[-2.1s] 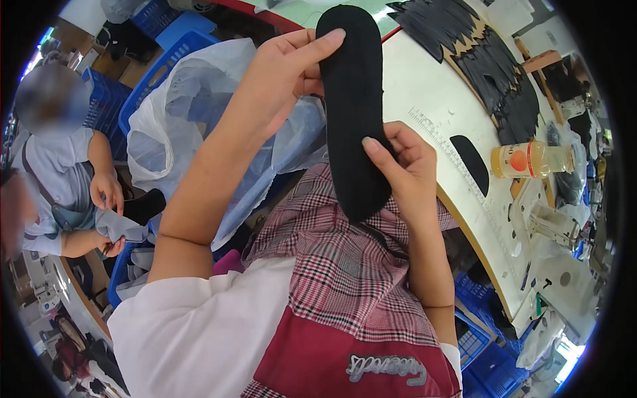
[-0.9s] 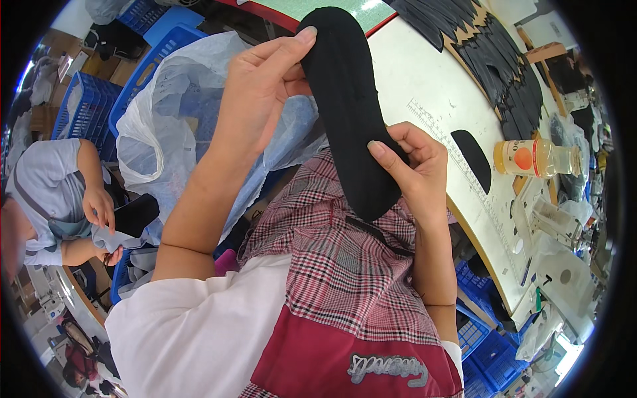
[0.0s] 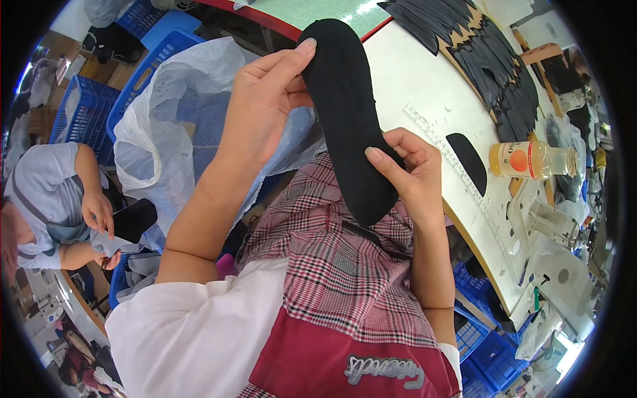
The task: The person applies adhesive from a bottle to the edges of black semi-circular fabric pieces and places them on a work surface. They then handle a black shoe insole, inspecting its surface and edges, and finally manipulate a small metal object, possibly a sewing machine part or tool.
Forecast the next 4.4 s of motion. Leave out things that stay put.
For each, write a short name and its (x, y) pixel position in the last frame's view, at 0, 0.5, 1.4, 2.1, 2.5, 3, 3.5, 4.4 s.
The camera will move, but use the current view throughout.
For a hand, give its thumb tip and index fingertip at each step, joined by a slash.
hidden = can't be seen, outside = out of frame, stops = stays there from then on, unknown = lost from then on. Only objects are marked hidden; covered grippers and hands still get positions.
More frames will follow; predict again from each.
black insole with gray stitched underside: (348, 121) (348, 124) (362, 120) (362, 119) (362, 120) (354, 113) (327, 100) (303, 99)
left hand: (304, 48)/(327, 55) (304, 50)/(327, 56) (332, 63)/(350, 70) (350, 118)/(334, 116) (349, 121)/(334, 122) (338, 91)/(341, 77) (313, 76)/(319, 82) (282, 84)/(287, 80)
right hand: (371, 152)/(372, 147) (371, 155)/(371, 149) (374, 129)/(377, 124) (392, 119)/(401, 113) (394, 122)/(402, 119) (364, 107)/(378, 110) (359, 81)/(349, 98) (322, 69)/(324, 78)

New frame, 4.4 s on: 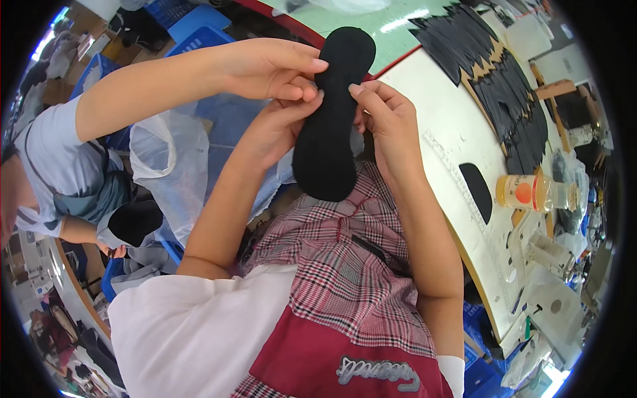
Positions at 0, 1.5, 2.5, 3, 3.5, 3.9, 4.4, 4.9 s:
black insole with gray stitched underside: (332, 114) (222, 181) (343, 111) (355, 112) (356, 111) (381, 134) (399, 124) (401, 131)
left hand: (315, 97)/(320, 94) (318, 105)/(327, 105) (310, 97)/(340, 84) (323, 94)/(354, 82) (333, 92)/(366, 75) (331, 77)/(368, 76) (382, 113)/(386, 108) (391, 120)/(394, 122)
right hand: (355, 89)/(355, 97) (249, 181)/(243, 152) (357, 136)/(354, 102) (359, 154)/(358, 117) (361, 166)/(364, 147) (390, 152)/(401, 135) (423, 126)/(413, 131) (430, 126)/(418, 138)

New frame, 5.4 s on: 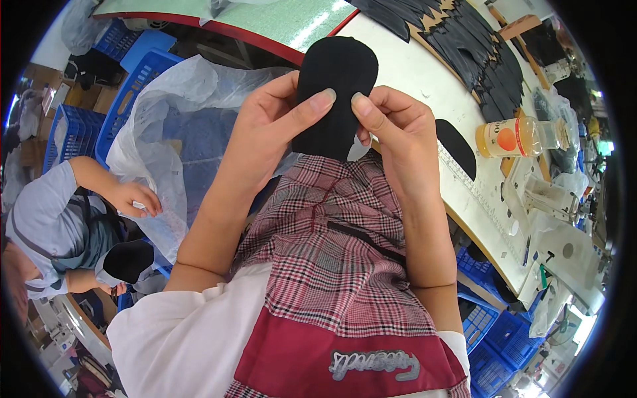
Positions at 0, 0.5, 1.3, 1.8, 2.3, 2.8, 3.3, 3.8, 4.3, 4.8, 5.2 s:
black insole with gray stitched underside: (335, 104) (336, 108) (340, 110) (331, 106) (337, 109) (341, 108) (339, 107) (337, 107) (343, 105) (345, 104) (353, 119)
left hand: (327, 94)/(336, 84) (322, 93)/(338, 89) (318, 93)/(332, 97) (300, 77)/(319, 85) (332, 112)/(339, 101) (338, 113)/(345, 101) (330, 110)/(340, 95) (324, 105)/(337, 101) (330, 103)/(340, 101) (328, 97)/(350, 102) (320, 92)/(350, 101)
right hand: (360, 98)/(352, 109) (366, 90)/(347, 103) (370, 87)/(352, 97) (364, 106)/(355, 117) (366, 112)/(360, 120) (376, 106)/(366, 121) (369, 109)/(363, 116) (366, 107)/(357, 112) (369, 109)/(361, 116) (375, 106)/(363, 117) (382, 100)/(371, 111)

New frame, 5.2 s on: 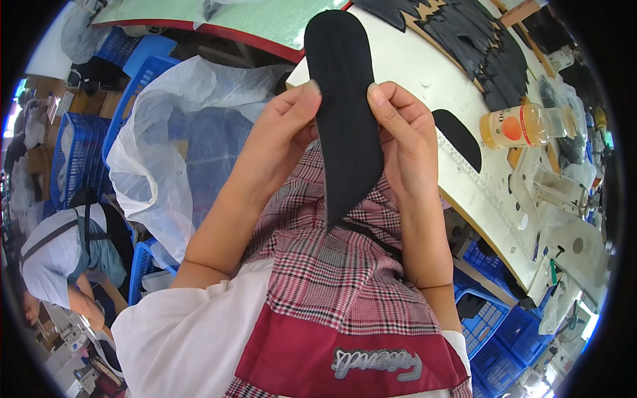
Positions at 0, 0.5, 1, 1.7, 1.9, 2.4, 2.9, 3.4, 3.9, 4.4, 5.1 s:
black insole with gray stitched underside: (345, 111) (356, 101) (345, 96) (344, 99) (358, 91) (351, 44) (365, 45) (365, 46) (359, 42) (357, 45) (383, 46)
small metal bobbin case: hidden hidden hidden hidden hidden (87, 330) (87, 330) (87, 330) (113, 260) (64, 267) (435, 107)
left hand: (308, 85)/(343, 93) (324, 97)/(341, 109) (323, 93)/(331, 103) (327, 95)/(325, 115) (341, 91)/(339, 109) (350, 76)/(343, 92) (369, 163)/(348, 155) (65, 273)/(71, 276) (120, 253)/(122, 259) (74, 257)/(69, 249) (416, 117)/(432, 76)
right hand: (374, 90)/(364, 102) (383, 86)/(374, 97) (362, 112)/(363, 124) (362, 116)/(369, 131) (376, 99)/(382, 112) (375, 31)/(372, 21) (380, 26)/(380, 16) (379, 23)/(378, 11) (371, 22)/(369, 13) (369, 25)/(369, 16) (429, 133)/(431, 100)

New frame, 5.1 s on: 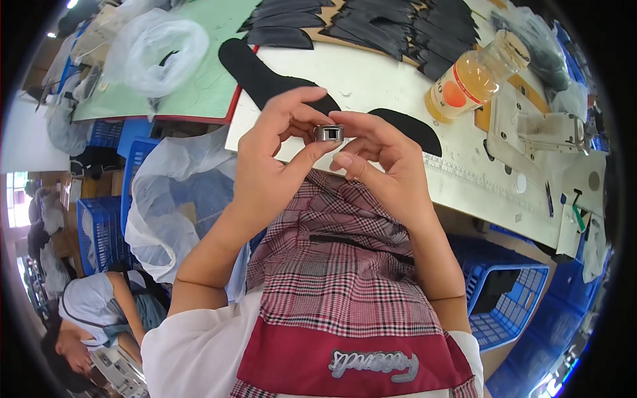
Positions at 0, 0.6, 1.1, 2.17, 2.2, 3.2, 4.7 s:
small metal bobbin case: (329, 133) (334, 126) (344, 123) (320, 121) (321, 122) (320, 122) (317, 135)
left hand: (326, 146)/(322, 98) (327, 139)/(323, 90) (339, 142)/(331, 116) (299, 126)/(330, 107) (300, 127)/(331, 108) (306, 120)/(329, 109) (319, 145)/(329, 129)
right hand: (342, 158)/(338, 119) (345, 137)/(347, 113) (360, 128)/(351, 118) (350, 108)/(351, 113) (349, 107)/(351, 112) (342, 105)/(353, 110) (353, 139)/(372, 136)

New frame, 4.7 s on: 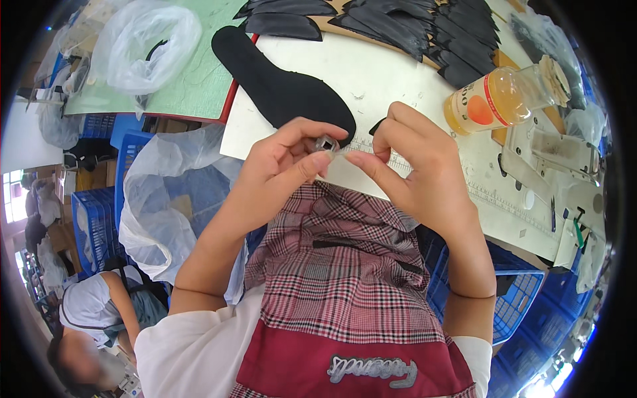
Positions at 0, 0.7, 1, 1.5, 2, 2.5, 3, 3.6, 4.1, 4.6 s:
small metal bobbin case: (326, 146) (329, 176) (331, 172) (339, 165) (342, 169) (339, 170) (335, 169) (337, 160) (341, 169) (341, 165)
left hand: (329, 158)/(340, 137) (314, 157)/(349, 163) (315, 151)/(351, 156) (321, 150)/(355, 147) (328, 160)/(354, 151) (326, 162)/(352, 153) (321, 164)/(353, 150) (322, 153)/(345, 140) (327, 160)/(355, 153) (326, 157)/(354, 148)
right hand: (368, 154)/(389, 151) (430, 118)/(452, 139) (448, 118)/(447, 143) (437, 127)/(438, 151) (425, 130)/(426, 143) (380, 159)/(391, 148) (368, 143)/(382, 135) (389, 144)/(406, 137) (381, 132)/(393, 129) (383, 130)/(393, 127)

